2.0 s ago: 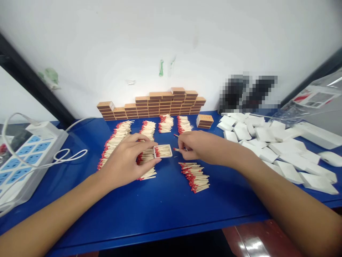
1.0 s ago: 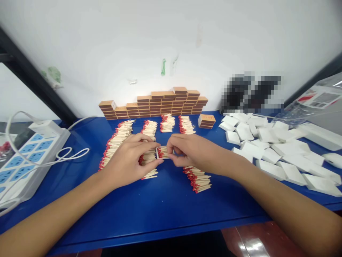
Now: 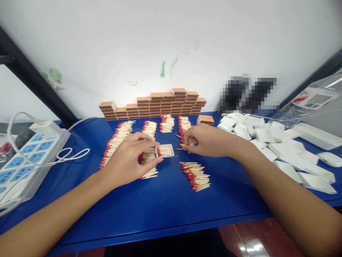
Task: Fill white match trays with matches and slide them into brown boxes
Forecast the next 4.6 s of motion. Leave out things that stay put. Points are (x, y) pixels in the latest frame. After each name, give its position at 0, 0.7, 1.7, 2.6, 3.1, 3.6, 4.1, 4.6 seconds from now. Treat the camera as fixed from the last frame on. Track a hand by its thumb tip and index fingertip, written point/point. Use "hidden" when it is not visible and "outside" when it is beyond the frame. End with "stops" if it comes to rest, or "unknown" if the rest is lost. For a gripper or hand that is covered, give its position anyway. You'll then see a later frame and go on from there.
white match tray: (165, 151) (165, 151) (164, 150) (166, 155) (167, 158) stops
pinch of red-tipped matches: (182, 148) (181, 149) (179, 149) (166, 153) (166, 156) (167, 155) hidden hidden
left hand: (160, 158)/(161, 145) (161, 158)/(161, 145) (160, 157)/(160, 144) (163, 164)/(163, 150) (165, 167)/(164, 154) (163, 167)/(168, 162) (164, 166)/(167, 157) (164, 166)/(164, 151)
right hand: (186, 148)/(191, 148) (186, 150)/(188, 151) (186, 151)/(189, 152) (170, 156)/(173, 158) (171, 157)/(174, 160) (173, 155)/(176, 157) (178, 142)/(182, 145) (191, 147)/(193, 148)

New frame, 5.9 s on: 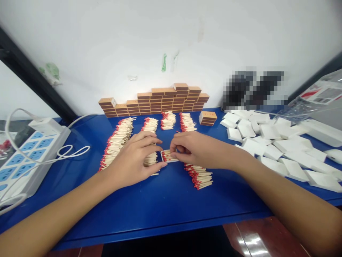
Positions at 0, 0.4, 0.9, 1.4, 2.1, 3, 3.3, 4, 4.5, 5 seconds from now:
pinch of red-tipped matches: hidden hidden hidden hidden hidden hidden hidden (187, 146) (185, 147) (173, 147)
right hand: (174, 154)/(177, 156) (183, 159)/(185, 161) (177, 157)/(180, 158) (176, 157)/(182, 159) (192, 146)/(193, 146) (198, 142)/(197, 144) (197, 143)/(199, 145) (195, 148)/(197, 149) (195, 151)/(195, 152) (182, 153)/(183, 152)

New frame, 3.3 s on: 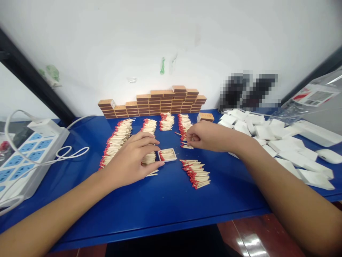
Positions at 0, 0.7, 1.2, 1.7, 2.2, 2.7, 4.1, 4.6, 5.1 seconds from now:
pinch of red-tipped matches: hidden (185, 147) (183, 147) (171, 148) (166, 154) (166, 154) hidden hidden hidden
right hand: (195, 144)/(196, 146) (192, 148)/(195, 149) (192, 152)/(193, 153) (180, 153)/(182, 152) (176, 155)/(174, 155) (173, 154)/(173, 155) (211, 114)/(211, 115) (205, 105)/(205, 105) (198, 105)/(197, 99)

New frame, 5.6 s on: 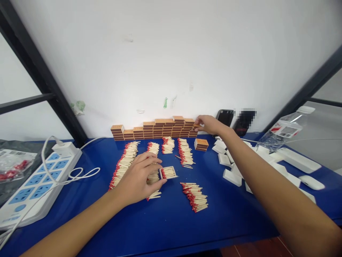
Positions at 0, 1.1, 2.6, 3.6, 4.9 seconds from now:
white match tray: (168, 173) (162, 159) (159, 154) (164, 160) hidden
brown matchbox sleeve: (197, 124) (189, 140) (176, 157) (175, 157) (169, 186)
left hand: (165, 180)/(165, 171) (160, 166)/(156, 157) (156, 160)/(152, 155) (160, 166)/(158, 157) (165, 203)/(166, 168)
right hand: (196, 130)/(196, 126) (187, 147)/(188, 137) (174, 165)/(172, 152) (172, 169)/(168, 154) (171, 203)/(157, 185)

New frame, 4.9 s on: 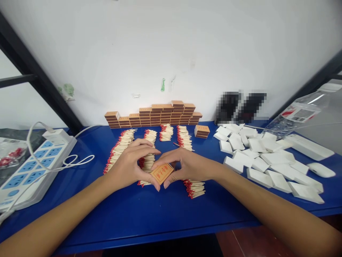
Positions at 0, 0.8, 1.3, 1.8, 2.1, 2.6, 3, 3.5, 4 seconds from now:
brown matchbox sleeve: (162, 173) (204, 126) (203, 127) (173, 120) (124, 109) (118, 111) (118, 110) (124, 119) (120, 114)
small stack of filled brown matchboxes: (201, 131) (201, 131) (201, 132) (163, 123) (116, 113) (114, 117) (114, 115) (118, 124) (117, 120)
left hand: (159, 189)/(160, 155) (158, 160)/(157, 149) (157, 158)/(155, 149) (139, 138)/(139, 133) (116, 123)/(117, 120) (114, 127)/(106, 119) (114, 127)/(108, 119) (114, 128)/(109, 118) (113, 130)/(109, 118)
right hand: (163, 189)/(150, 172) (198, 133)/(197, 125) (198, 138)/(202, 132) (165, 132)/(169, 125) (123, 121)/(126, 114) (123, 121)/(121, 112) (120, 119)/(121, 110) (125, 130)/(126, 123) (120, 123)/(121, 115)

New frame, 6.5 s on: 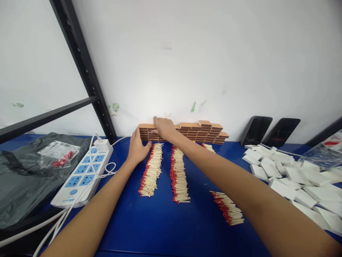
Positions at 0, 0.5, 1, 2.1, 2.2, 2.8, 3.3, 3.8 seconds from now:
stack of empty brown sleeves: hidden hidden (169, 130) (168, 130) (168, 130) (168, 130) (175, 125) (255, 158)
right hand: (152, 132)/(156, 123) (156, 134)/(159, 122) (163, 137)/(161, 125) (163, 138)/(162, 127) (164, 138)/(162, 127) (165, 133)/(161, 128) (175, 129)/(178, 122) (254, 164)/(261, 160)

